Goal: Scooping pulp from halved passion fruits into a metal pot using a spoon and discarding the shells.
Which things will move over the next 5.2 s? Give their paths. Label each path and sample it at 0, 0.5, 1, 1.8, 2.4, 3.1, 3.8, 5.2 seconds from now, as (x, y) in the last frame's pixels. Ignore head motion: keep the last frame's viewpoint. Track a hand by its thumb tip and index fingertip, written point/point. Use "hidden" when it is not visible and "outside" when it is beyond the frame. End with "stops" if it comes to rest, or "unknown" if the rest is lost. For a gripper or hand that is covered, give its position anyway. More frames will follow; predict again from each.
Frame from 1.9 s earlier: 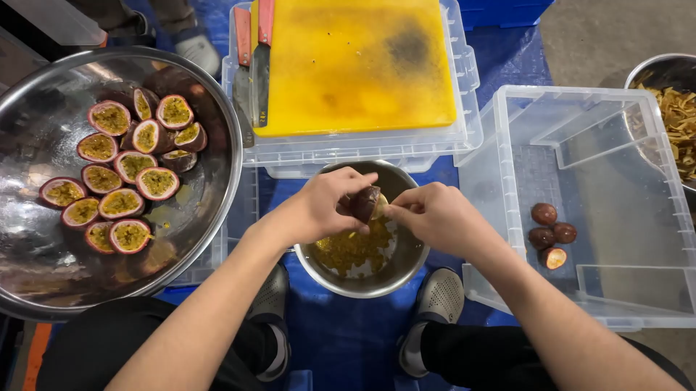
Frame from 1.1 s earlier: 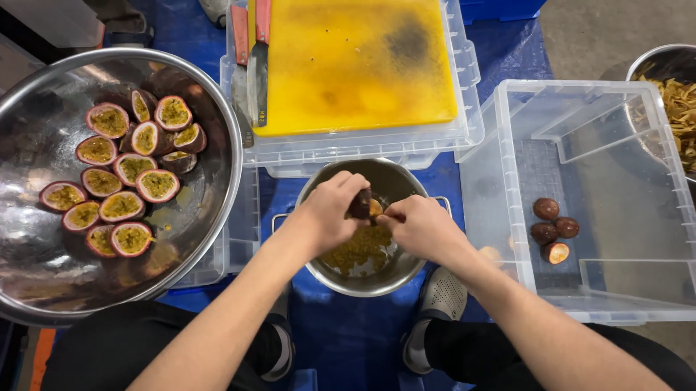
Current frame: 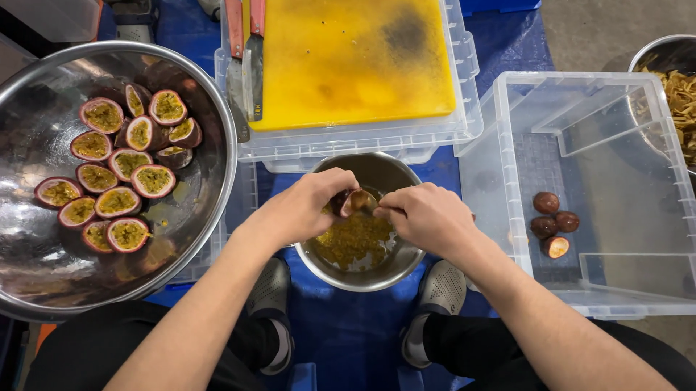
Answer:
metal spoon: (371, 205) (370, 205) (365, 216) (376, 206) (371, 255) (373, 262) (374, 242) (384, 171)
passion fruit half: (350, 202) (353, 198) (344, 206) (338, 190) (416, 195) (538, 250) stops
passion fruit half: (153, 180) (153, 180) (153, 180) (153, 180) (153, 180) (153, 180) (154, 183) (369, 183)
left hand: (344, 216)/(353, 203) (358, 225)/(357, 194) (353, 231)/(352, 202) (345, 213)/(343, 174) (444, 216)/(418, 186) (281, 117)/(273, 111) (164, 202)/(148, 170) (384, 209)/(378, 160)
right hand: (390, 210)/(380, 215) (378, 209)/(372, 216) (394, 223)/(386, 223) (382, 216)/(382, 222) (384, 261)/(384, 268) (394, 267)/(392, 274) (398, 253)/(394, 248) (424, 206)/(400, 176)

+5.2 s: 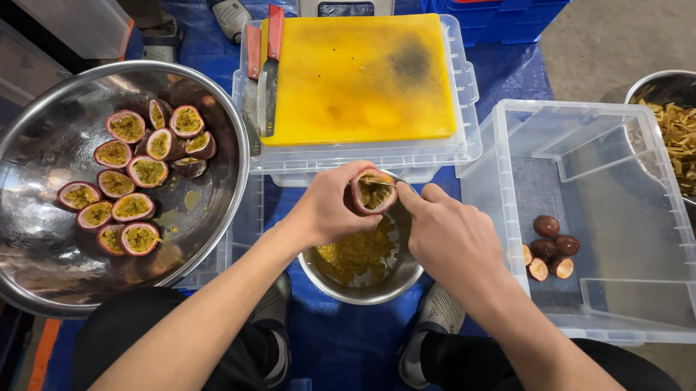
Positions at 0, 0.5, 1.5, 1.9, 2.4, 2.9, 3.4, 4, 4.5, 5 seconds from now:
metal spoon: (386, 182) (381, 205) (374, 213) (384, 205) (384, 210) (389, 222) (382, 216) (382, 220) (397, 209) (387, 222)
passion fruit half: (372, 192) (361, 206) (364, 223) (363, 208) (370, 206) (358, 202) (365, 206) (364, 191) (369, 185) (367, 185)
left hand: (386, 218)/(381, 172) (358, 229)/(378, 191) (356, 246)/(380, 211) (364, 232)/(372, 200) (357, 221)/(370, 188) (348, 221)/(361, 191) (355, 222)/(370, 191) (357, 209)/(367, 178) (365, 204)/(367, 173) (361, 198)/(361, 177)
right hand: (423, 217)/(402, 188) (432, 221)/(395, 204) (419, 224)/(385, 213) (417, 235)/(393, 215) (403, 224)/(391, 211) (428, 238)/(400, 222) (418, 237)/(393, 219) (418, 242)/(398, 226) (415, 226)/(405, 221) (427, 238)/(404, 224)

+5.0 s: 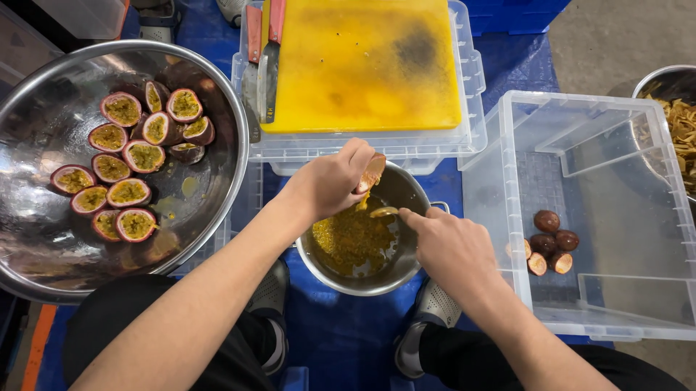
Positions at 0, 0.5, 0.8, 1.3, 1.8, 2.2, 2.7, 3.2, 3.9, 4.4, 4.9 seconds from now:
metal spoon: (389, 212) (409, 185) (404, 182) (402, 192) (412, 172) (421, 170) (407, 184) (387, 186) (374, 178) (389, 163) (387, 173)
passion fruit half: (370, 173) (369, 172) (366, 170) (365, 163) (405, 237) (561, 288) stops
passion fruit half: (136, 224) (136, 224) (136, 224) (136, 224) (136, 224) (136, 224) (136, 224) (141, 223) (219, 177) (360, 178) (377, 184)
left hand: (363, 187)/(364, 165) (367, 190)/(363, 162) (365, 189)/(361, 160) (368, 186)/(360, 146) (428, 258)/(400, 237) (483, 279)/(462, 257) (168, 191)/(149, 183) (140, 249)/(122, 213) (230, 199)/(217, 154) (367, 205)/(365, 155) (393, 206)/(383, 164)
right hand: (429, 229)/(406, 215) (432, 207)/(418, 190) (437, 211)/(420, 190) (434, 221)/(417, 202) (444, 198)/(426, 183) (453, 191)/(438, 181) (438, 200)/(425, 195) (412, 201)/(405, 194) (406, 198)/(390, 183) (424, 187)/(404, 162) (428, 203)/(403, 175)

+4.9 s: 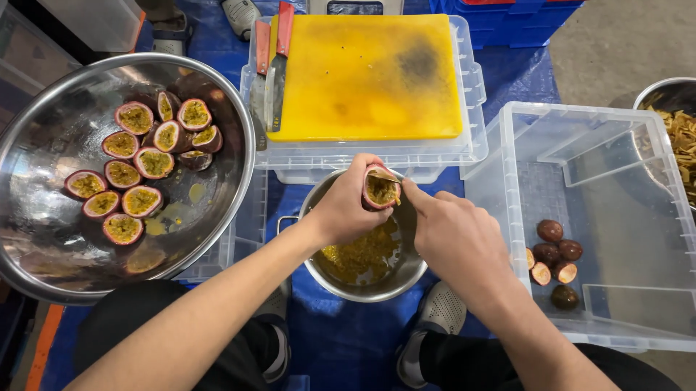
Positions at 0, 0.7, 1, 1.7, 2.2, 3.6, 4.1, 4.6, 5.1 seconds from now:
metal spoon: (389, 178) (388, 192) (379, 205) (376, 210) (382, 201) (404, 214) (393, 205) (403, 201) (419, 194)
passion fruit half: (380, 188) (380, 201) (369, 206) (360, 208) (369, 194) (367, 187) (370, 192) (369, 181) (378, 173)
left hand: (395, 210)/(386, 169) (381, 228)/(397, 180) (368, 231)/(391, 188) (347, 230)/(382, 198) (370, 209)/(387, 184) (357, 203)/(380, 172) (353, 202)/(377, 190) (359, 201)/(384, 173) (372, 207)/(375, 161)
right hand: (429, 207)/(405, 180) (438, 212)/(396, 191) (431, 222)/(386, 207) (425, 228)/(384, 212) (411, 216)/(391, 206) (428, 221)/(421, 220) (415, 218)/(411, 217) (427, 215)/(425, 218) (450, 207)/(437, 205)

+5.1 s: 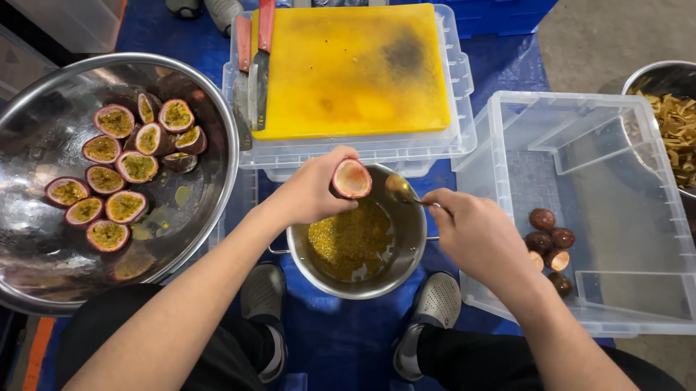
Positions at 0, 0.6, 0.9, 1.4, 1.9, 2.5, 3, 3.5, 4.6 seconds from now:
metal spoon: (406, 193) (401, 170) (406, 169) (376, 176) (371, 169) (367, 148) (374, 155) (369, 178) (361, 196)
passion fruit half: (350, 179) (530, 283) stops
passion fruit half: (125, 206) (125, 206) (125, 206) (125, 206) (109, 162) (336, 158) (359, 169) (358, 184) (354, 196)
left hand: (359, 207)/(360, 161) (521, 275)/(507, 211) (315, 209)/(320, 190) (147, 223)/(94, 204) (144, 176)/(92, 149) (354, 179)/(335, 129) (370, 189)/(355, 142) (369, 213)/(368, 163) (351, 218)/(377, 171)
right hand: (436, 205)/(423, 203) (432, 187)/(417, 183) (431, 189)/(420, 180) (399, 202)/(390, 184) (394, 191)/(386, 179) (399, 182)/(382, 150) (401, 187)/(390, 165) (395, 197)/(378, 185) (394, 212)/(371, 205)

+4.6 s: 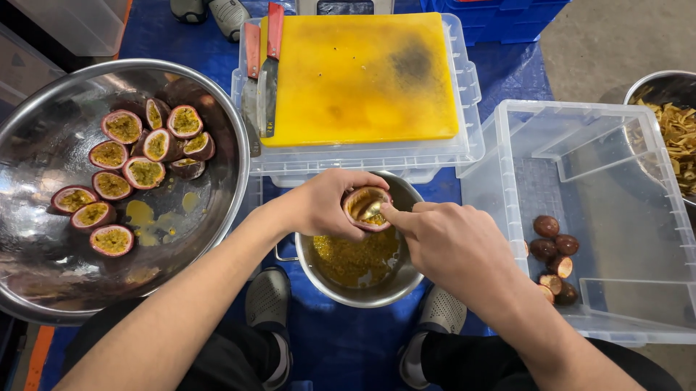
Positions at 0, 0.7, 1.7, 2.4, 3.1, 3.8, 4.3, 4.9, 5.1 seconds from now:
passion fruit half: (368, 209) (366, 214) (364, 221) (362, 222) (356, 216) (363, 206) (368, 202) (361, 209) (359, 214)
left hand: (365, 230)/(390, 183) (360, 236)/(390, 191) (353, 242)/(392, 201) (351, 242)/(384, 201) (345, 233)/(358, 207) (354, 215)/(367, 183) (355, 212)/(372, 179) (352, 221)/(367, 196) (348, 236)/(362, 209)
right hand: (409, 226)/(384, 218) (412, 231)/(386, 224) (400, 227)/(386, 224) (410, 229)/(387, 223) (403, 226)/(392, 226) (392, 220)/(381, 212) (386, 226)/(380, 221) (410, 220)/(394, 217) (404, 219)/(396, 220)

